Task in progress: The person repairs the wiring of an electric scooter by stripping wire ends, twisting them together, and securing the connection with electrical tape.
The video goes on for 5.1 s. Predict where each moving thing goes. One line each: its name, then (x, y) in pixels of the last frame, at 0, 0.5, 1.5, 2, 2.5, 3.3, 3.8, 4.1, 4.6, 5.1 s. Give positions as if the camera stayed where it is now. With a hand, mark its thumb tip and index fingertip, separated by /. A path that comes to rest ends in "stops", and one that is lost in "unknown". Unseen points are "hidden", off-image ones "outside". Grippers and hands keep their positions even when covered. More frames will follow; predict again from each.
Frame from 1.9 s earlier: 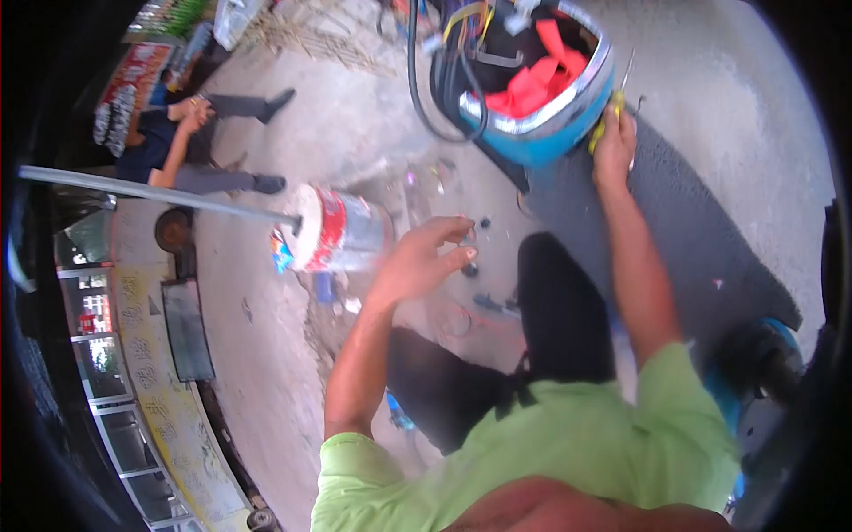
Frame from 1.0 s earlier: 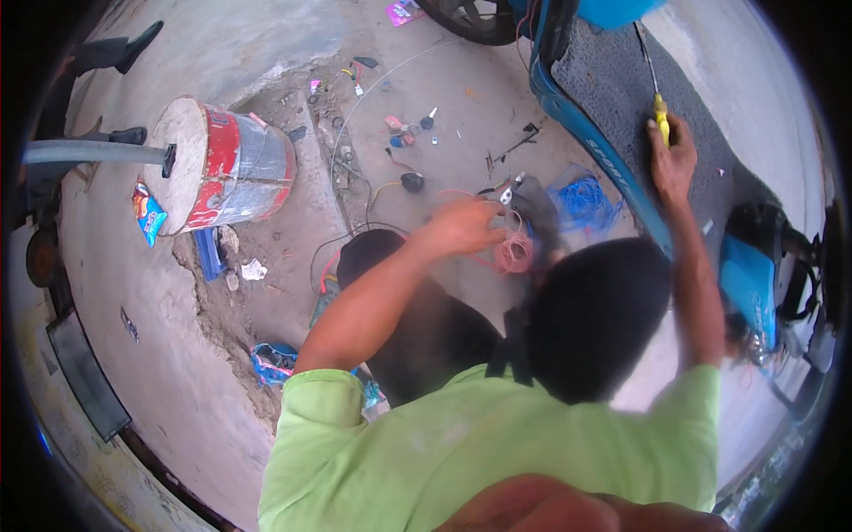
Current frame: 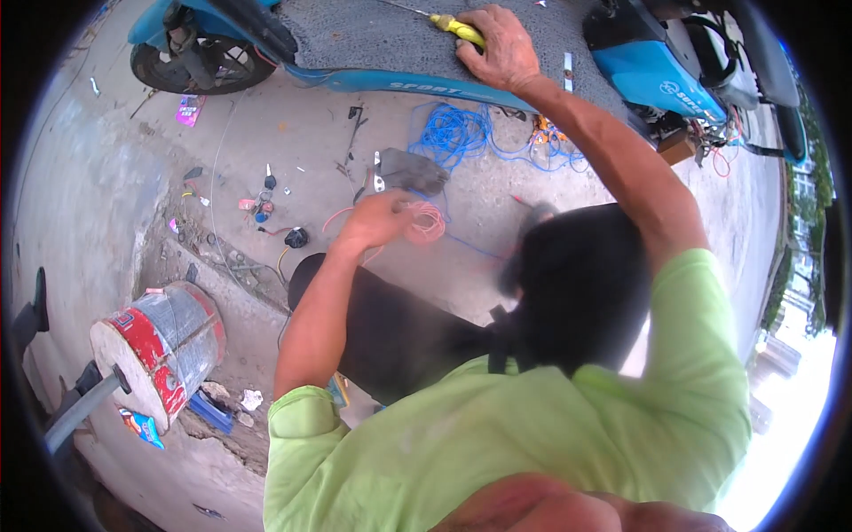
yellow-handled screwdriver: (453, 25) (445, 27) (484, 9) (491, 6) (483, 12) (466, 13) (464, 13) (450, 24) (441, 23) (441, 22)
left hand: (413, 214)/(407, 198) (429, 220)/(422, 208) (300, 74)/(306, 64) (318, 59)/(326, 48) (323, 58)/(329, 51) (361, 64)/(370, 55) (411, 63)/(412, 55) (418, 79)/(418, 70) (420, 80)/(420, 74) (428, 82)/(425, 74)
right hand: (467, 44)/(470, 22) (462, 46)/(465, 25) (488, 27)/(489, 6) (495, 29)/(500, 11) (483, 31)/(492, 12) (476, 32)/(477, 13) (475, 29)/(477, 10) (467, 38)/(467, 17) (456, 36)/(457, 14) (456, 35)/(459, 13)

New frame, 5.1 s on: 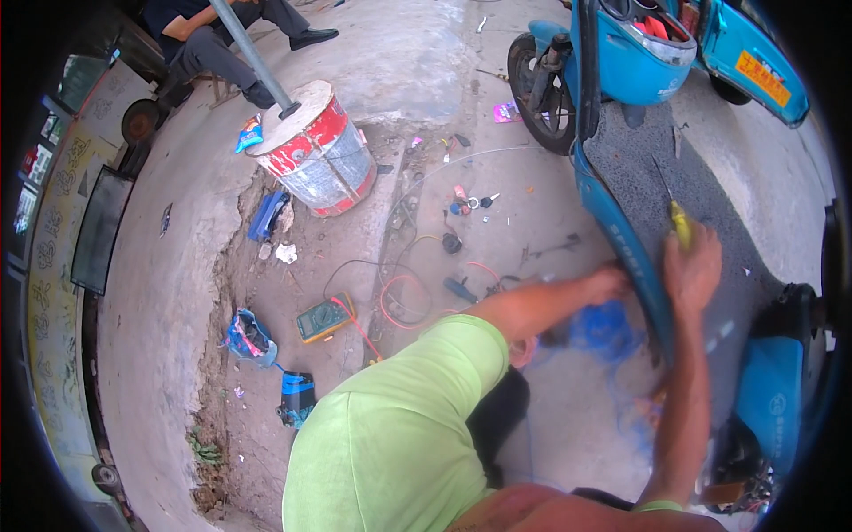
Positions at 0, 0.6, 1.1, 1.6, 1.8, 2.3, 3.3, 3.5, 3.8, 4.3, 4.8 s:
yellow-handled screwdriver: (678, 217) (677, 215) (678, 216) (684, 219) (683, 220) (682, 219) (681, 218) (682, 218) (688, 223) (693, 228) (612, 299)
left hand: (632, 276)/(636, 271) (629, 281)/(636, 274) (631, 284)/(634, 282) (618, 300)/(615, 306) (614, 298)/(611, 304) (610, 297)/(611, 298) (607, 300)/(607, 300) (607, 299)/(607, 300) (610, 300)/(608, 303) (618, 297)/(618, 297) (605, 299)/(619, 312)
right hand: (678, 234)/(693, 223) (677, 234)/(691, 221) (679, 235)/(692, 221) (684, 234)/(697, 222) (682, 235)/(694, 222) (682, 236)/(695, 222) (681, 234)/(695, 221) (681, 235)/(696, 221) (686, 239)/(701, 226) (689, 241)/(702, 225) (614, 328)/(624, 308)

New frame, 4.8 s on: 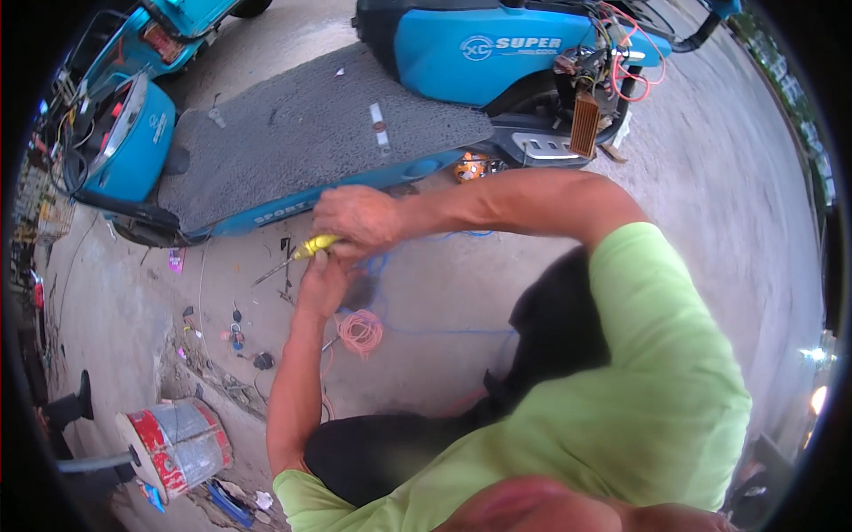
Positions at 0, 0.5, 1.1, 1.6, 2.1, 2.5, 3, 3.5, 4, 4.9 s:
yellow-handled screwdriver: (306, 249) (382, 293) (369, 339) (355, 391) (351, 412) (359, 410) (371, 403) (365, 398) (371, 367) (371, 367)
coil of pink wire: (359, 331) (359, 331) (359, 331) (359, 331) (359, 331) (359, 331) (339, 370) (344, 364) (374, 330) (396, 226)
bundle of blue wire: (374, 263) (374, 263) (374, 263) (374, 263) (374, 263) (374, 263) (365, 286) (391, 298) (378, 351) (335, 289)
left hand: (313, 250)/(338, 232) (368, 263)/(388, 272) (372, 310)/(373, 324) (356, 355)/(361, 367) (333, 384)/(342, 394) (337, 393)/(347, 397) (342, 377)/(342, 371) (349, 370)/(354, 349) (377, 332)/(371, 316) (299, 358)/(278, 339)
right hand: (337, 250)/(319, 236) (429, 283)/(421, 272) (497, 259)/(496, 251) (508, 239)/(500, 215) (517, 295)/(505, 289) (488, 283)/(472, 271) (390, 294)/(365, 253) (402, 275)/(407, 273) (366, 326)/(363, 314) (363, 237)/(341, 217)

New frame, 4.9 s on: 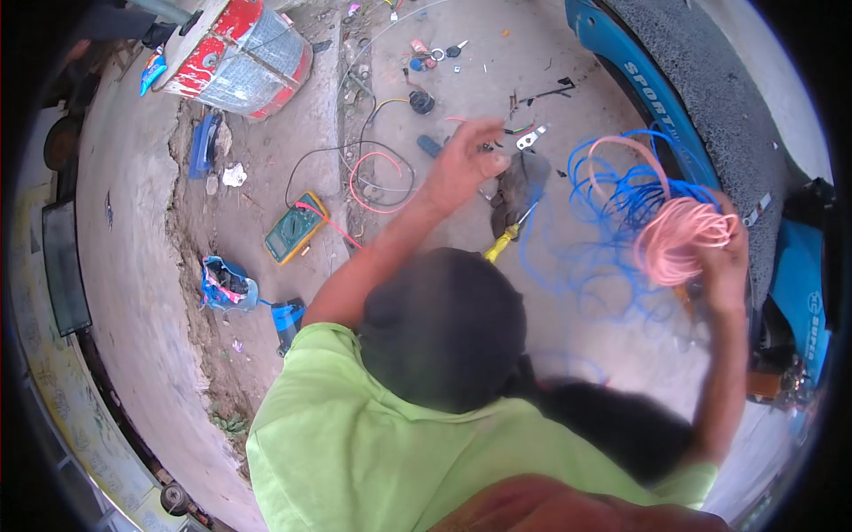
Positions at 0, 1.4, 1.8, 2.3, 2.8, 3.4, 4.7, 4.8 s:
coil of pink wire: (680, 241) (540, 52) (530, 70) (566, 229) (413, 1) (540, 127) (507, 162) (517, 248)
bundle of blue wire: (636, 206) (602, 133) (562, 121) (613, 201) (452, 71) (570, 185) (510, 159) (533, 213)
left hand: (506, 163)/(499, 121) (547, 85)/(551, 70) (533, 100)/(529, 82) (542, 196)/(563, 178) (411, 30)/(405, 26) (503, 139)/(520, 117) (461, 162)/(469, 149) (472, 212)/(491, 198)
right hand: (693, 229)/(697, 193) (619, 238)/(540, 250) (581, 333)/(574, 336) (697, 144)/(687, 160) (582, 201)/(586, 205) (580, 175)/(575, 189) (542, 192)/(552, 186) (563, 190)/(564, 181)

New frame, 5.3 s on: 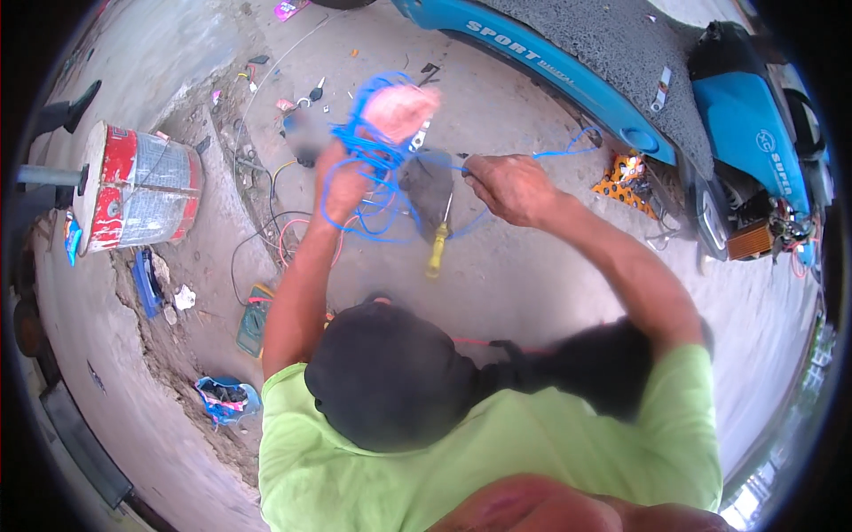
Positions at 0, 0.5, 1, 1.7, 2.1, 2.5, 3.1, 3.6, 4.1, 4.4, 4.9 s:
coil of pink wire: (401, 110) (502, 309) (476, 120) (454, 95) (499, 234) (484, 195) (462, 172) (376, 202) (189, 217) (214, 207) (214, 207)
bundle of blue wire: (369, 153) (468, 289) (443, 165) (406, 148) (439, 229) (418, 214) (383, 205) (319, 203) (197, 249) (220, 249) (220, 249)
left hand: (384, 149)/(381, 145) (465, 294)/(464, 284) (455, 173)/(455, 156) (425, 163)/(426, 135) (442, 231)/(441, 216) (439, 209)/(447, 191) (381, 206)/(395, 181) (358, 217)/(371, 200) (190, 223)/(208, 204) (240, 214)/(249, 212) (455, 42)/(455, 33)
right hand: (474, 183)/(477, 176) (571, 253)/(587, 244) (512, 203)/(523, 209) (497, 151)/(504, 157) (472, 184)/(468, 171) (466, 170)/(446, 179) (471, 143)/(444, 154) (383, 200)/(367, 181) (436, 220)/(437, 218) (566, 230)/(551, 220) (659, 220)/(633, 191)

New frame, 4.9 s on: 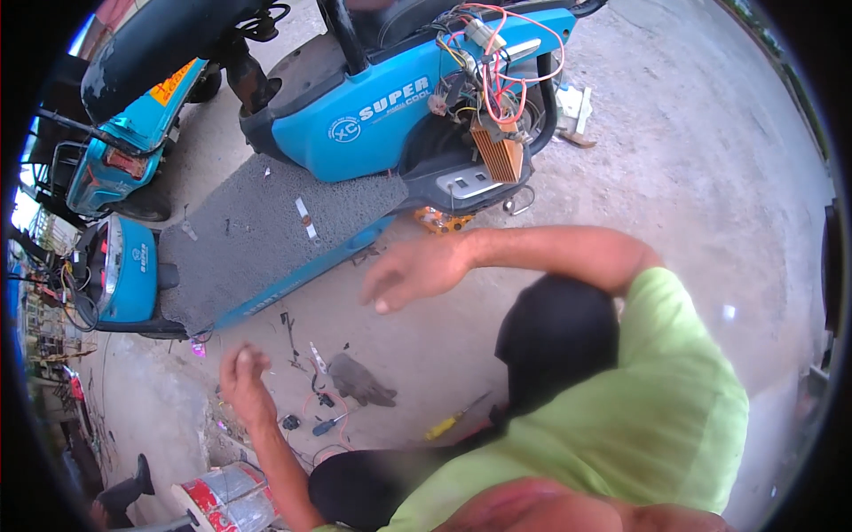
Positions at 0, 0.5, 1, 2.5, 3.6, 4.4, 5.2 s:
roll of black electrical tape: hidden hidden hidden (183, 524) (451, 267) (418, 274) (399, 289)
left hand: (240, 357)/(238, 346) (287, 353)/(288, 346) (317, 385)/(316, 379) (189, 517)/(187, 522) (414, 299)/(395, 264) (414, 310)/(401, 272) (357, 284)/(380, 267)
right hand: (384, 313)/(371, 304) (401, 333)/(380, 322) (433, 335)/(407, 329) (408, 327)/(408, 321) (448, 270)/(427, 246) (425, 256)/(417, 269) (427, 273)/(401, 270)

